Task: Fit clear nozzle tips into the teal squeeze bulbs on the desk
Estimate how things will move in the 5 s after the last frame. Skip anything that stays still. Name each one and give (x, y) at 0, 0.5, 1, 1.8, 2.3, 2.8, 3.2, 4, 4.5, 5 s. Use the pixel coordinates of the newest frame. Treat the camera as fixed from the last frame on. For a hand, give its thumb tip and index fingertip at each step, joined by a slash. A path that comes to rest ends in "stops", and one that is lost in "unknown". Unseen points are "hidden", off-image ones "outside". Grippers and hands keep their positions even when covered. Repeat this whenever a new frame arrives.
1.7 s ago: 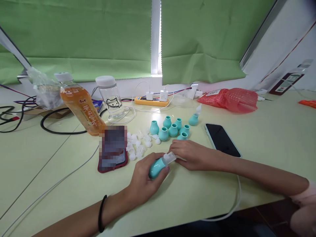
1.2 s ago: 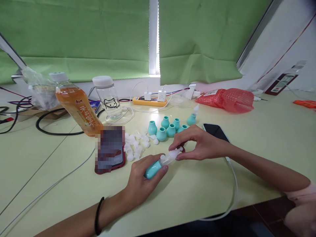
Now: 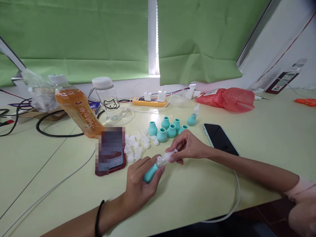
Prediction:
teal squeeze bulb with clear collar: (151, 173) (150, 172) (152, 172) (167, 170) (195, 110) (185, 119) stops
white pointed nozzle tip: (170, 155) (169, 159) (169, 161) (180, 140) (199, 95) (188, 106) (187, 110) stops
left hand: (161, 169)/(162, 159) (165, 168)/(165, 166) (166, 167)/(165, 175) (164, 180)/(166, 155) (164, 176)/(172, 166) (165, 179)/(173, 171) (166, 180)/(174, 173) (167, 179)/(175, 175) (167, 180)/(175, 176) (169, 184)/(174, 182)
right hand: (172, 163)/(168, 157) (175, 167)/(170, 161) (178, 170)/(173, 163) (179, 147)/(176, 144) (202, 89)/(201, 94) (187, 104)/(186, 104) (188, 103)/(188, 98) unknown

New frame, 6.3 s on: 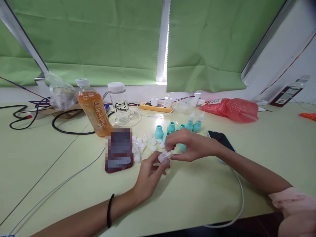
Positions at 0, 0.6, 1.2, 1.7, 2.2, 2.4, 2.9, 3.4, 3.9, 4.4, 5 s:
clear plastic nozzle collar: (164, 157) (178, 184) (167, 163) (166, 160) (166, 160) (165, 160) (166, 162) (167, 163) stops
left hand: (168, 160)/(169, 161) (178, 188)/(180, 179) (167, 167)/(169, 162) (168, 164)/(167, 158) (167, 165)/(168, 159) (168, 163)/(169, 159) (170, 164)/(171, 160) (171, 166)/(171, 161) (172, 169)/(172, 162) stops
right hand: (173, 158)/(172, 155) (149, 155)/(152, 155) (171, 154)/(169, 154) (172, 158)/(171, 158) (171, 158)/(170, 158) (170, 158)/(169, 160) (170, 158)/(169, 161) (170, 161)/(170, 162) (170, 160)/(168, 164) (171, 160)/(169, 165) (170, 155)/(174, 164)

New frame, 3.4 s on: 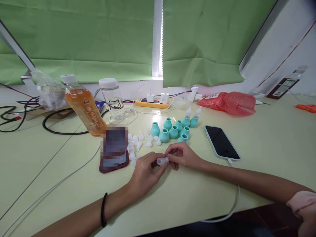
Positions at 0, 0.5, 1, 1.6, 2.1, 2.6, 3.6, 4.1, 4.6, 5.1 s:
clear plastic nozzle collar: (162, 161) (163, 163) (164, 162) (164, 162) (164, 164) (172, 178) (165, 169) (163, 168) (157, 154) (157, 156)
white pointed nozzle tip: hidden hidden hidden hidden hidden (157, 142) (152, 142) (149, 141) (165, 133) (169, 151)
left hand: (166, 163)/(167, 159) (168, 167)/(168, 159) (168, 166)/(167, 159) (167, 166)/(166, 158) (168, 169)/(166, 162) (172, 181)/(177, 175) (168, 173)/(171, 163) (167, 170)/(168, 163) (159, 155)/(160, 151) (160, 157)/(160, 152)
right hand: (166, 158)/(166, 160) (165, 158)/(164, 162) (167, 157)/(165, 163) (165, 153)/(169, 161) (166, 158)/(169, 164) (166, 142)/(162, 138) (150, 145)/(152, 140) (148, 144)/(149, 142) (167, 136)/(165, 135) (174, 153)/(170, 153)

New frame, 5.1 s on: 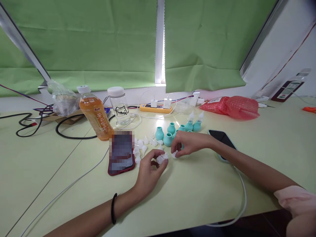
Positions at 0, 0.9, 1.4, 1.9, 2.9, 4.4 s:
teal squeeze bulb: (168, 140) (169, 137) (178, 147) (175, 152) (175, 152) (195, 162)
clear plastic nozzle collar: (162, 159) (159, 157) (163, 157) (165, 163) (164, 160) (181, 162)
white pointed nozzle tip: (174, 154) (173, 158) (173, 158) hidden hidden (173, 162)
left hand: (166, 159)/(165, 155) (164, 158)/(161, 156) (165, 160)/(166, 163) (171, 165)/(170, 164) (169, 162)/(167, 150) (175, 167)/(177, 159)
right hand: (179, 156)/(175, 157) (171, 139)/(175, 136) (182, 155)/(173, 150) (178, 154)/(172, 154) (179, 153)/(174, 153) (185, 169)/(183, 163)

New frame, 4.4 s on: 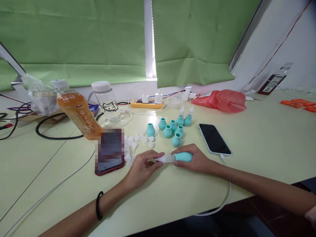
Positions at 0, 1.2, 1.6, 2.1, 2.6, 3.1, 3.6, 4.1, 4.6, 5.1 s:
teal squeeze bulb: (183, 157) (185, 161) (183, 162) (182, 160) (181, 161) (181, 163) (183, 161) (188, 156) (152, 112) (153, 121)
clear plastic nozzle collar: (170, 158) (171, 162) (170, 164) (170, 161) (169, 164) (169, 165) (168, 162) (177, 155) (152, 103) (154, 113)
white pointed nozzle tip: (161, 159) (162, 163) (161, 166) (161, 163) (161, 166) (163, 167) (160, 161) (169, 154) (151, 95) (154, 107)
left hand: (163, 164)/(166, 155) (164, 168)/(168, 163) (166, 170)/(168, 162) (167, 170)/(169, 161) (166, 171)/(168, 162) (165, 174)/(170, 161) (164, 166)/(165, 158) (162, 175)/(162, 151) (163, 181)/(171, 173) (163, 182)/(167, 179)
right hand: (174, 164)/(172, 158) (175, 171)/(172, 161) (173, 172)/(170, 164) (173, 170)/(168, 163) (173, 168)/(167, 164) (173, 165)/(169, 164) (174, 166)/(171, 160) (178, 163)/(176, 153) (150, 108)/(151, 99) (151, 113)/(150, 106)

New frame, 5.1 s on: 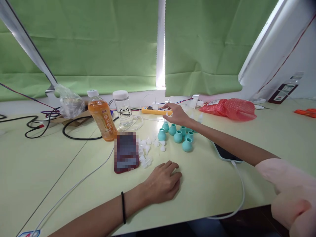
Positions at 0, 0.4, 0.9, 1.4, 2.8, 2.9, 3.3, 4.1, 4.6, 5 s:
left hand: (177, 181)/(180, 180) (177, 178)/(178, 177) (158, 156)/(158, 160) (169, 155)/(171, 153) (174, 164)/(179, 157) (175, 165)/(180, 157) (176, 160)/(179, 155) (175, 158)/(180, 162) (174, 161)/(172, 152) (174, 156)/(175, 151)
right hand: (164, 118)/(163, 112) (156, 150)/(156, 145) (162, 143)/(159, 143) (179, 162)/(177, 159) (180, 164)/(180, 161) (180, 164)/(180, 162) (181, 164)/(180, 161) (181, 164)/(176, 160) (187, 145)/(192, 139) (187, 151)/(186, 142)

